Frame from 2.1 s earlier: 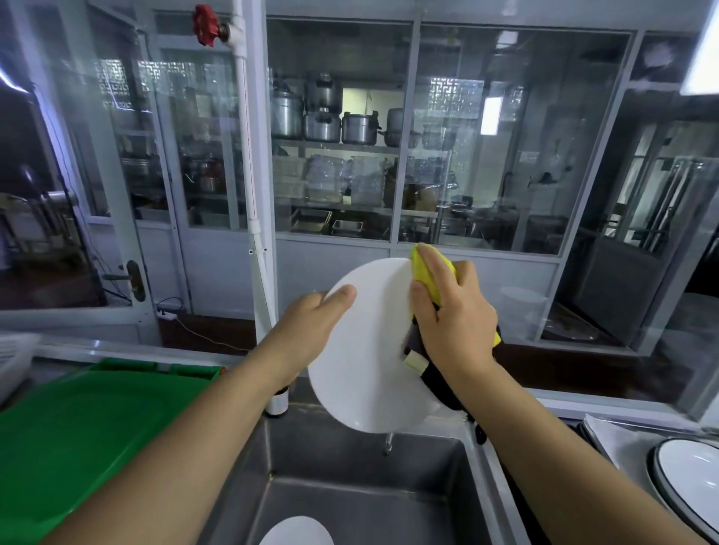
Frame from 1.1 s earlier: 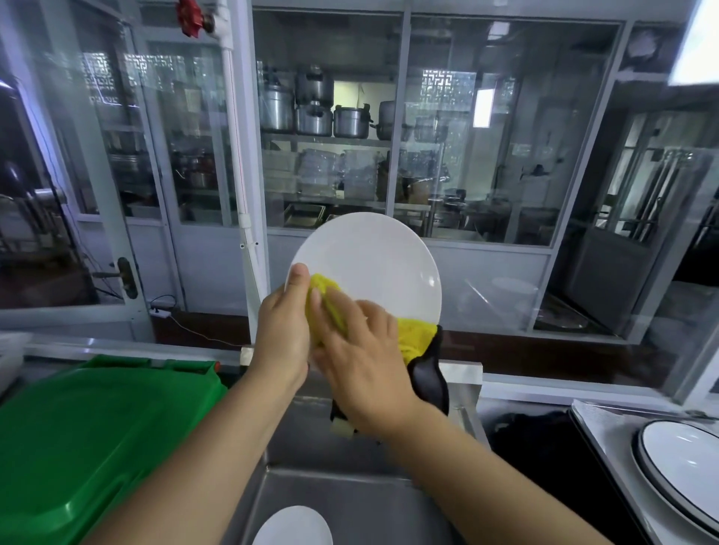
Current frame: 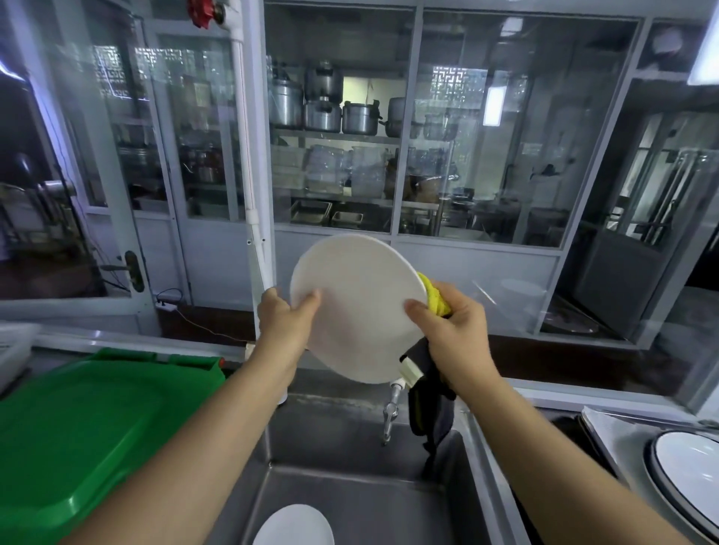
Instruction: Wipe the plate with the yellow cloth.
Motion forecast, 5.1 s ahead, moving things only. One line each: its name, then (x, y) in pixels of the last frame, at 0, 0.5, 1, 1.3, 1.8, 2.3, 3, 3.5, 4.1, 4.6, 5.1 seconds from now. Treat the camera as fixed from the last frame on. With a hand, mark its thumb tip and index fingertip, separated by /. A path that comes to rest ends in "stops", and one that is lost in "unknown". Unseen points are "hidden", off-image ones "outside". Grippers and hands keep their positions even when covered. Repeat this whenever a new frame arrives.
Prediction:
white round plate: (359, 308) (351, 318) (353, 309) (350, 314) (360, 321) (360, 349) (356, 326) (361, 338) (367, 303) (363, 340) (344, 304)
yellow and black cloth: (430, 354) (395, 363) (417, 315) (396, 354) (400, 335) (398, 307) (433, 337) (415, 320) (432, 331) (412, 317) (401, 347)
left hand: (313, 283)/(290, 287) (316, 284)/(324, 290) (319, 279)/(328, 276) (308, 274)/(316, 281) (323, 279)/(329, 282) (351, 300)/(354, 315) (330, 306)/(339, 288) (366, 292)/(371, 294) (334, 292)/(341, 273) (355, 301)/(363, 299) (304, 277)/(311, 275)
right hand: (407, 302)/(404, 285) (341, 360)/(346, 326) (371, 301)/(378, 264) (365, 353)/(344, 325) (357, 332)/(340, 305) (360, 286)/(340, 261) (397, 294)/(415, 255) (391, 269)/(373, 250) (411, 276)/(428, 248) (382, 266)/(369, 240) (400, 324)/(408, 284)

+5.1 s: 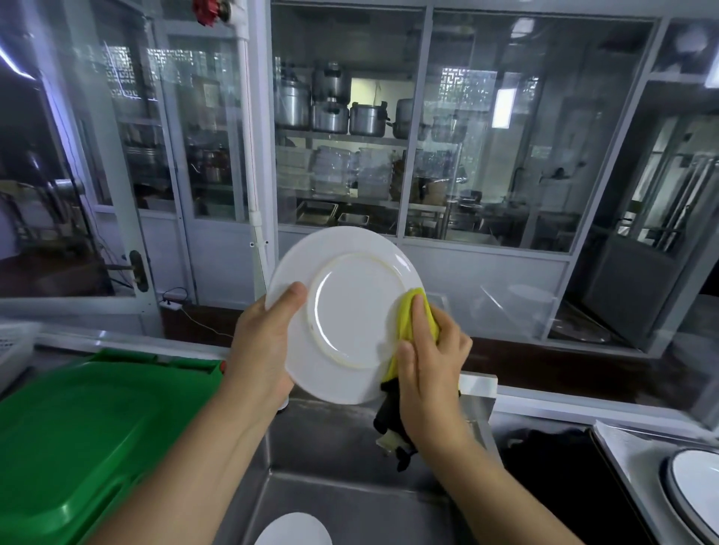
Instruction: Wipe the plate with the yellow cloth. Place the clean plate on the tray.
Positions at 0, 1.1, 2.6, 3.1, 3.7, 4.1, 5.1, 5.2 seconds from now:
white round plate: (347, 315) (354, 304) (344, 337) (346, 365) (360, 401) (474, 473) outside outside
yellow and black cloth: (407, 362) (396, 392) (399, 410) (379, 345) (400, 417) (631, 498) outside outside
left hand: (305, 286)/(313, 283) (304, 291)/(323, 296) (270, 301)/(295, 297) (280, 322)/(309, 314) (296, 350)/(314, 354) (430, 411)/(442, 410) outside outside
right hand: (406, 337)/(416, 294) (347, 381)/(333, 346) (351, 409)/(354, 371) (308, 337)/(312, 294) (365, 404)/(352, 382) (651, 509)/(623, 452) outside outside

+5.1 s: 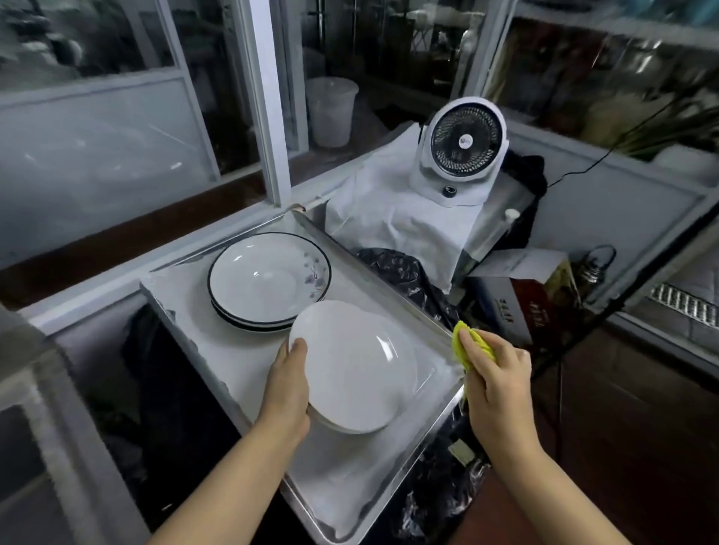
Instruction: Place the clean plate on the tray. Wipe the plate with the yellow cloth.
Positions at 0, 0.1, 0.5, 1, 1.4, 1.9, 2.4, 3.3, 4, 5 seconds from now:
white round plate: (353, 366) (352, 367) (353, 370) (362, 371) (370, 356) (370, 356) hidden hidden hidden hidden
yellow and black cloth: (469, 362) (467, 359) (450, 354) (440, 353) (312, 355) outside outside outside outside hidden
left hand: (298, 335)/(305, 326) (301, 337)/(309, 325) (296, 347)/(288, 330) (299, 354)/(283, 335) (199, 380)/(193, 350) outside outside outside unknown
right hand: (470, 371)/(457, 331) (470, 368)/(457, 328) (454, 366)/(439, 326) (444, 366)/(427, 326) (328, 354)/(291, 315) outside outside outside outside unknown

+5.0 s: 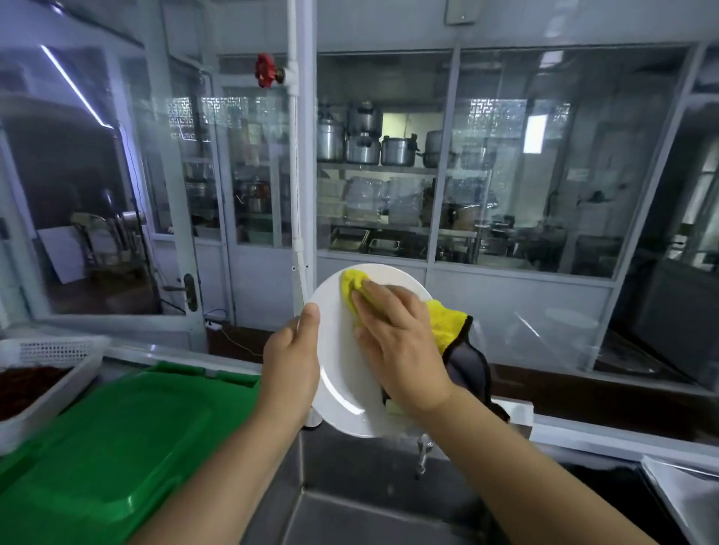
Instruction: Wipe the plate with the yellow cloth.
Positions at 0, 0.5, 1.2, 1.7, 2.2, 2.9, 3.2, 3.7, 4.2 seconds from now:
white round plate: (371, 349) (371, 351) (375, 350) (372, 382) (394, 342) (388, 372) (390, 328) (408, 354) (391, 327)
yellow and black cloth: (433, 331) (444, 342) (435, 347) (441, 371) (463, 366) (466, 376) (459, 368) (461, 338) (434, 387)
left hand: (310, 302)/(330, 328) (312, 299)/(332, 330) (327, 316)/(344, 329) (376, 321)/(352, 339) (363, 293)/(345, 328) (391, 315)/(353, 346) (338, 285)/(352, 311) (340, 306)/(365, 346) (318, 292)/(348, 312)
right hand: (358, 320)/(357, 290) (410, 340)/(399, 313) (428, 300)/(419, 271) (411, 327)/(401, 303) (451, 311)/(455, 294) (429, 321)/(419, 299) (452, 317)/(464, 286) (406, 316)/(437, 279) (368, 398)/(351, 359)

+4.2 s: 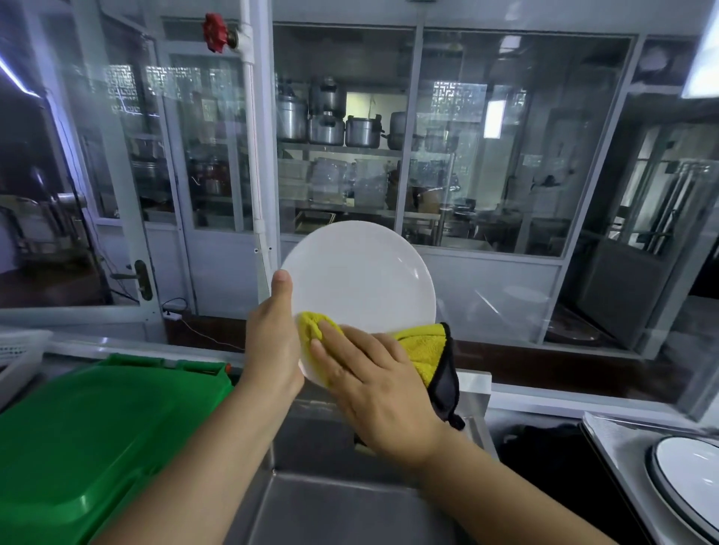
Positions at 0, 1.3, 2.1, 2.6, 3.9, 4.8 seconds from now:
white round plate: (357, 306) (346, 313) (344, 334) (335, 323) (357, 312) (355, 349)
yellow and black cloth: (399, 360) (392, 348) (398, 322) (408, 348) (404, 328) (404, 330)
left hand: (280, 269)/(312, 289) (319, 283)/(329, 298) (305, 301)/(314, 300) (294, 287)/(302, 288) (335, 290)/(341, 290) (356, 301)/(361, 304)
right hand: (334, 374)/(316, 337) (391, 324)/(382, 290) (356, 319)/(372, 280) (385, 342)/(367, 322) (413, 269)/(412, 241) (376, 287)/(365, 256)

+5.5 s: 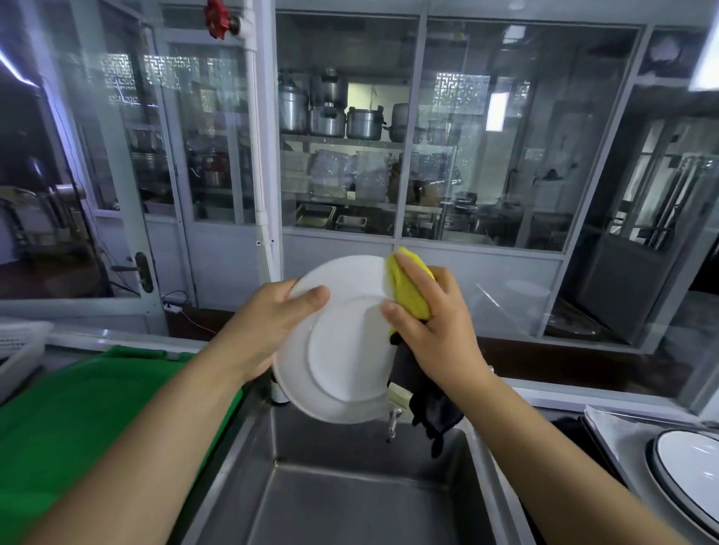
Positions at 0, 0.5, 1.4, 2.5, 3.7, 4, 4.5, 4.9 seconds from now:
white round plate: (346, 339) (350, 317) (345, 302) (341, 334) (296, 351) (338, 401) (521, 468) outside
yellow and black cloth: (418, 343) (426, 337) (417, 381) (391, 392) (344, 381) (405, 383) (699, 496) outside
left hand: (334, 293)/(341, 295) (305, 271)/(319, 273) (284, 286)/(298, 290) (275, 305)/(299, 302) (238, 308)/(258, 307) (300, 342)/(316, 344) (465, 396)/(489, 388) outside
right hand: (381, 301)/(392, 251) (421, 290)/(421, 251) (395, 368)/(373, 340) (337, 391)/(337, 369) (295, 401)/(270, 364) (382, 383)/(369, 344) (699, 495)/(684, 447) outside

